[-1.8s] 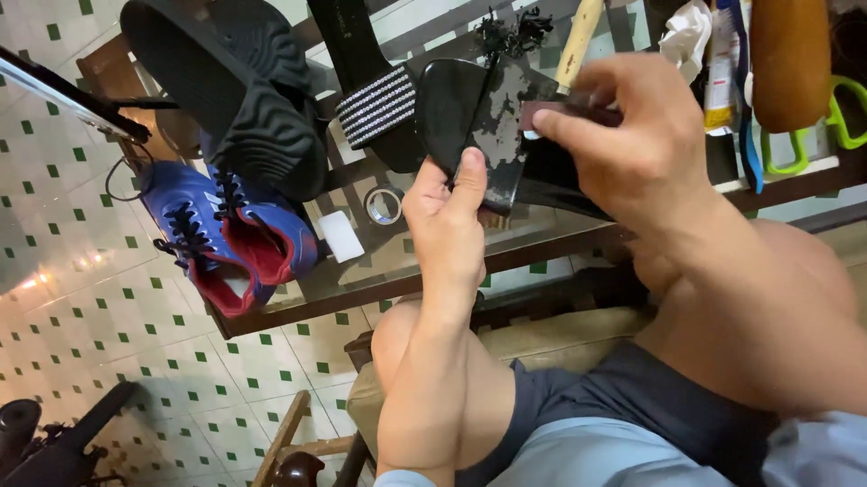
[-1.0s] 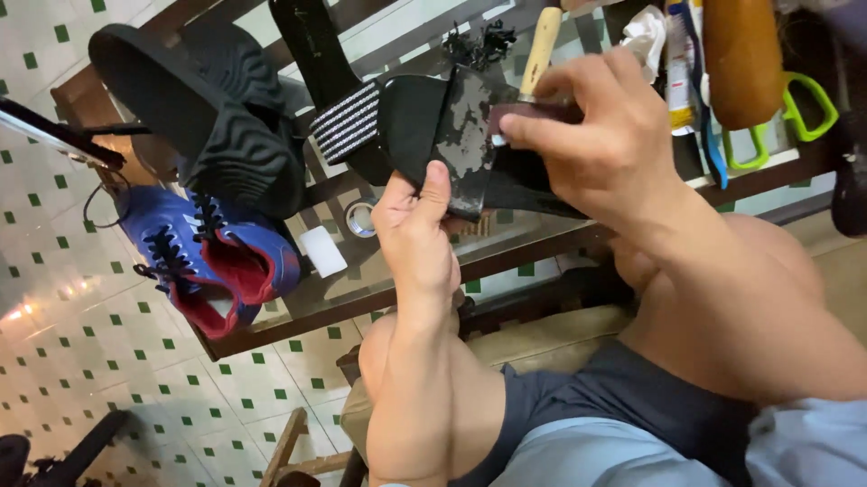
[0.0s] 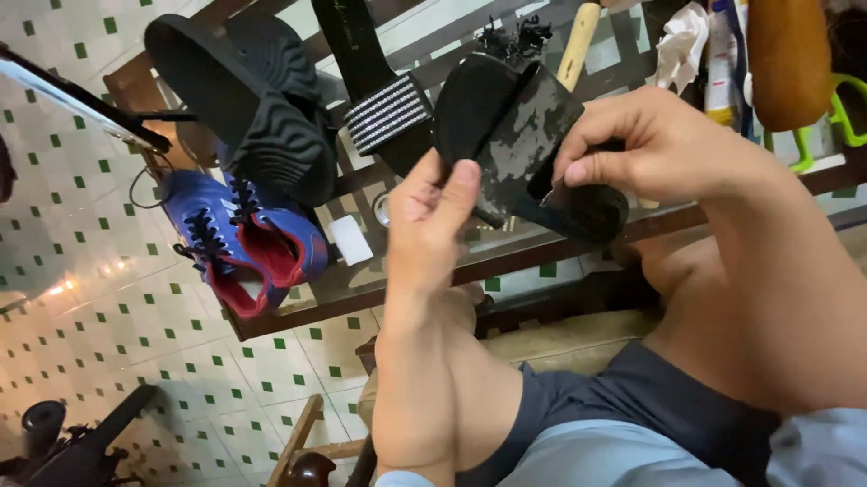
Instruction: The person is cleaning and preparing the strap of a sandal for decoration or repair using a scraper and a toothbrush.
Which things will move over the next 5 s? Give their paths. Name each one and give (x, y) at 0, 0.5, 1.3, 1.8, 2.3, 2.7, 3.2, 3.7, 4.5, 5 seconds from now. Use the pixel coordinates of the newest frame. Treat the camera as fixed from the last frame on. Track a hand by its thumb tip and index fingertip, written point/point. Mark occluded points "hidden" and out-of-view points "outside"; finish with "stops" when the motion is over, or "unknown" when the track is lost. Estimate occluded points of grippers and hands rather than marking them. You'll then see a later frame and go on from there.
black sandal with peeling strap: (531, 152) (547, 125) (620, 80) (628, 81) (626, 77) (627, 76) (626, 73) (609, 77) (550, 117) (552, 124)
reddish-brown sandpaper strip: (558, 196) (560, 165) (632, 112) (641, 101) (640, 96) (643, 93) (639, 81) (618, 78) (550, 160) (557, 176)
left hand: (469, 165)/(469, 179) (288, 150)/(252, 136) (93, 115)/outside (56, 135)/(23, 82) (90, 135)/(52, 85) (84, 137)/(50, 89) (65, 154)/(7, 121) outside (497, 139)/(487, 119) (514, 141)/(502, 151)
right hand: (564, 176)/(556, 181) (572, 152)/(564, 152) (645, 90)/(646, 87) (659, 77)/(656, 79) (657, 77)/(655, 75) (660, 71)/(659, 70) (663, 73)/(656, 64) (641, 73)/(639, 70) (555, 144)/(549, 154) (557, 164)/(550, 176)

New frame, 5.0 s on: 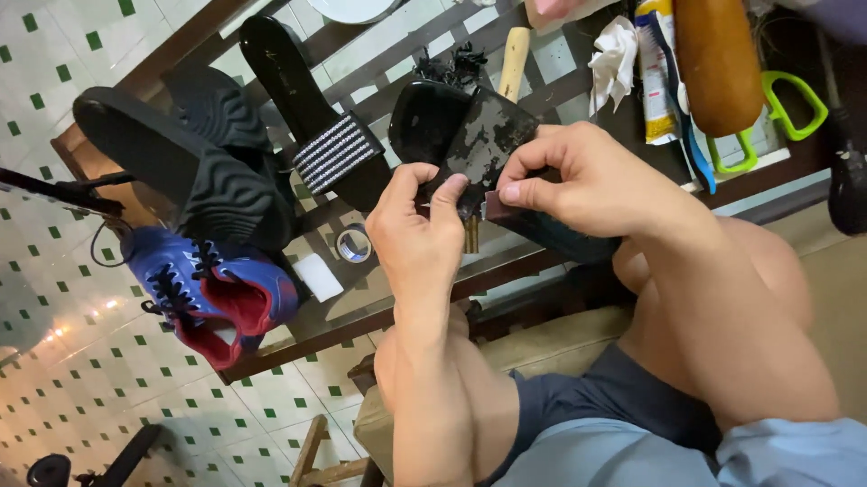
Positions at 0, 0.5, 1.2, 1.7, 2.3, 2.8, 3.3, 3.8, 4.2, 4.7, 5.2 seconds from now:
black sandal with peeling strap: (490, 156) (494, 163) (497, 161) (492, 165) (495, 167) (503, 160) (501, 166) (497, 169) (502, 164) (492, 174) (509, 169)
reddish-brown sandpaper strip: (503, 206) (506, 211) (505, 203) (498, 212) (501, 216) (508, 210) (509, 212) (503, 218) (509, 212) (500, 227) (517, 218)
left hand: (454, 177)/(443, 188) (393, 164)/(423, 211) (419, 161)/(457, 181) (426, 152)/(433, 200) (424, 145)/(427, 198) (468, 150)/(462, 173) (365, 145)/(460, 167) (422, 139)/(414, 197) (445, 159)/(459, 156) (441, 137)/(422, 204) (464, 187)/(465, 161)
right hand: (500, 194)/(496, 205) (507, 200)/(502, 211) (508, 191)/(505, 204) (498, 202)/(495, 211) (503, 202)/(502, 215) (509, 197)/(507, 210) (507, 199)/(505, 213) (503, 206)/(498, 220) (507, 202)/(504, 217) (498, 216)/(497, 231) (515, 207)/(513, 224)

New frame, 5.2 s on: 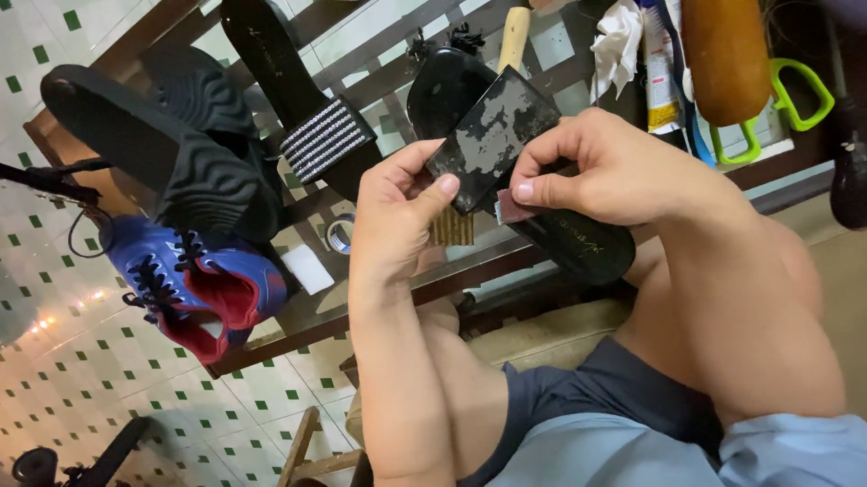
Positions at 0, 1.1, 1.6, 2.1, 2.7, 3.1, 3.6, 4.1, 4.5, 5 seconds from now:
reddish-brown sandpaper strip: (515, 207) (499, 214) (511, 207) (503, 211) (504, 211) (499, 220) (509, 210) (503, 215) (523, 198) (548, 66)
left hand: (459, 174)/(461, 147) (438, 128)/(442, 177) (462, 151)/(464, 160) (457, 132)/(451, 166) (399, 131)/(457, 157) (415, 120)/(406, 182) (455, 148)/(455, 164) (441, 129)/(435, 173) (417, 144)/(459, 124) (460, 177)/(469, 174)
right hand: (512, 196)/(510, 213) (501, 202)/(498, 220) (510, 194)/(507, 211) (503, 198)/(499, 215) (504, 200)/(502, 214) (501, 205)/(499, 220) (508, 199)/(507, 214) (504, 203)/(506, 218) (523, 184)/(524, 201) (556, 65)/(556, 76)

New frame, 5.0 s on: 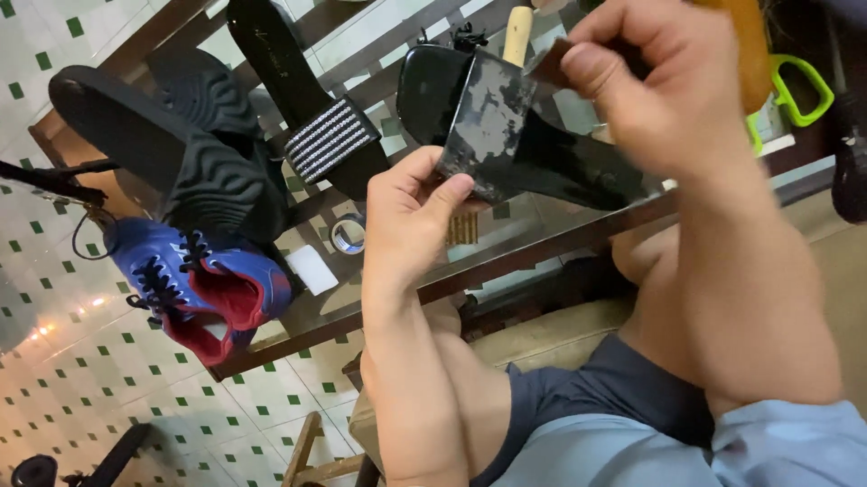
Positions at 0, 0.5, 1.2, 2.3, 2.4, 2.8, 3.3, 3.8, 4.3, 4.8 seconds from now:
black sandal with peeling strap: (507, 138) (493, 134) (490, 136) (492, 126) (492, 125) (498, 126) (493, 131) (494, 129) (487, 147) (471, 138)
reddish-brown sandpaper strip: (553, 64) (502, 120) (488, 140) hidden hidden hidden hidden hidden (509, 108) (480, 142)
left hand: (466, 175)/(475, 172) (468, 180)/(477, 175) (465, 187)/(473, 193) (461, 184)/(472, 179) (460, 187)/(472, 176) (466, 192)/(479, 179) (470, 187)/(480, 171) (468, 184)/(479, 171) (465, 193)/(476, 179) (464, 192)/(473, 178)
right hand: (560, 63)/(560, 74) (483, 128)/(509, 124) (477, 125)/(511, 136) (485, 163)/(469, 167) (488, 162)/(480, 164) (507, 152)/(485, 162) (507, 127)/(501, 136) (491, 159)/(475, 166) (480, 123)/(480, 133) (469, 133)/(462, 156)

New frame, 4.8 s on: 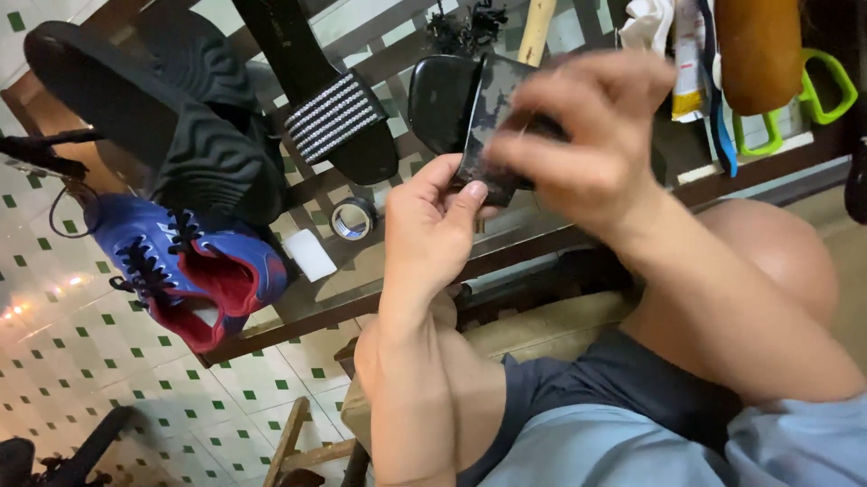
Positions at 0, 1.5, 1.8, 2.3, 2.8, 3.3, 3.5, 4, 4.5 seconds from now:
black sandal with peeling strap: (494, 124) (510, 140) (511, 143) (499, 119) (499, 125) (499, 129) (495, 124) (500, 122) (519, 144)
reddish-brown sandpaper strip: (512, 129) (529, 79) (531, 86) (503, 153) (512, 128) (517, 108) (509, 130) (530, 113) (577, 46)
left hand: (483, 182)/(494, 167) (483, 188)/(495, 171) (482, 187)/(494, 171) (481, 181)/(490, 173) (477, 189)/(490, 176) (477, 186)/(489, 168) (473, 189)/(489, 174) (469, 189)/(483, 182) (477, 192)/(490, 189)
right hand: (501, 118)/(490, 144) (507, 92)/(502, 118) (509, 98)/(503, 123) (485, 143)/(480, 164) (498, 145)/(487, 147) (506, 125)/(496, 143) (503, 150)/(488, 158) (507, 175)/(486, 177) (599, 30)/(560, 71)

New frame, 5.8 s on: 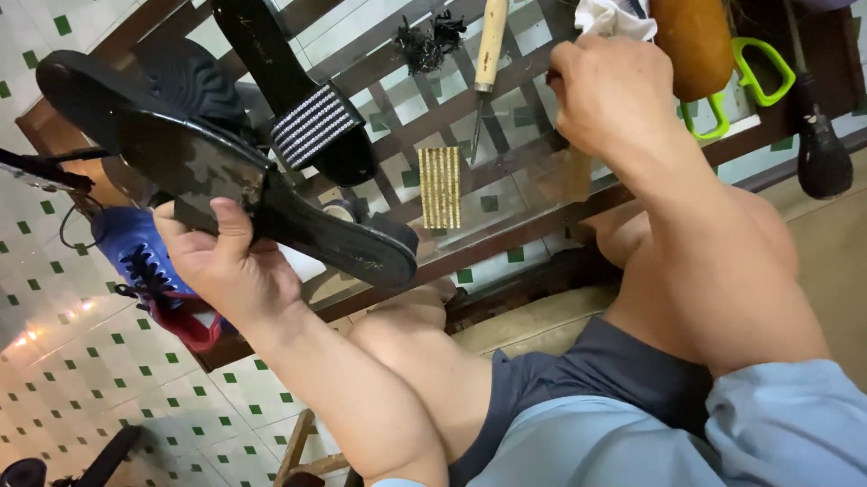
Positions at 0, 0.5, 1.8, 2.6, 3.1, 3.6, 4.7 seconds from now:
black sandal with peeling strap: (251, 196) (281, 203) (425, 186) (420, 192) (419, 192) (439, 190) (377, 190)
reddish-brown sandpaper strip: hidden hidden (505, 202) (507, 208) (505, 217) (513, 210) (552, 58)
left hand: (222, 194)/(192, 191) (194, 197)/(178, 181) (418, 191)/(381, 135) (347, 144)/(374, 133) (345, 146)/(373, 140) (414, 184)/(416, 148) (324, 183)/(376, 115)
right hand: (566, 83)/(572, 82) (602, 18)/(599, 22) (451, 130)/(457, 180) (454, 145)/(476, 192) (456, 171)/(470, 194) (476, 106)/(497, 186) (636, 40)/(658, 20)

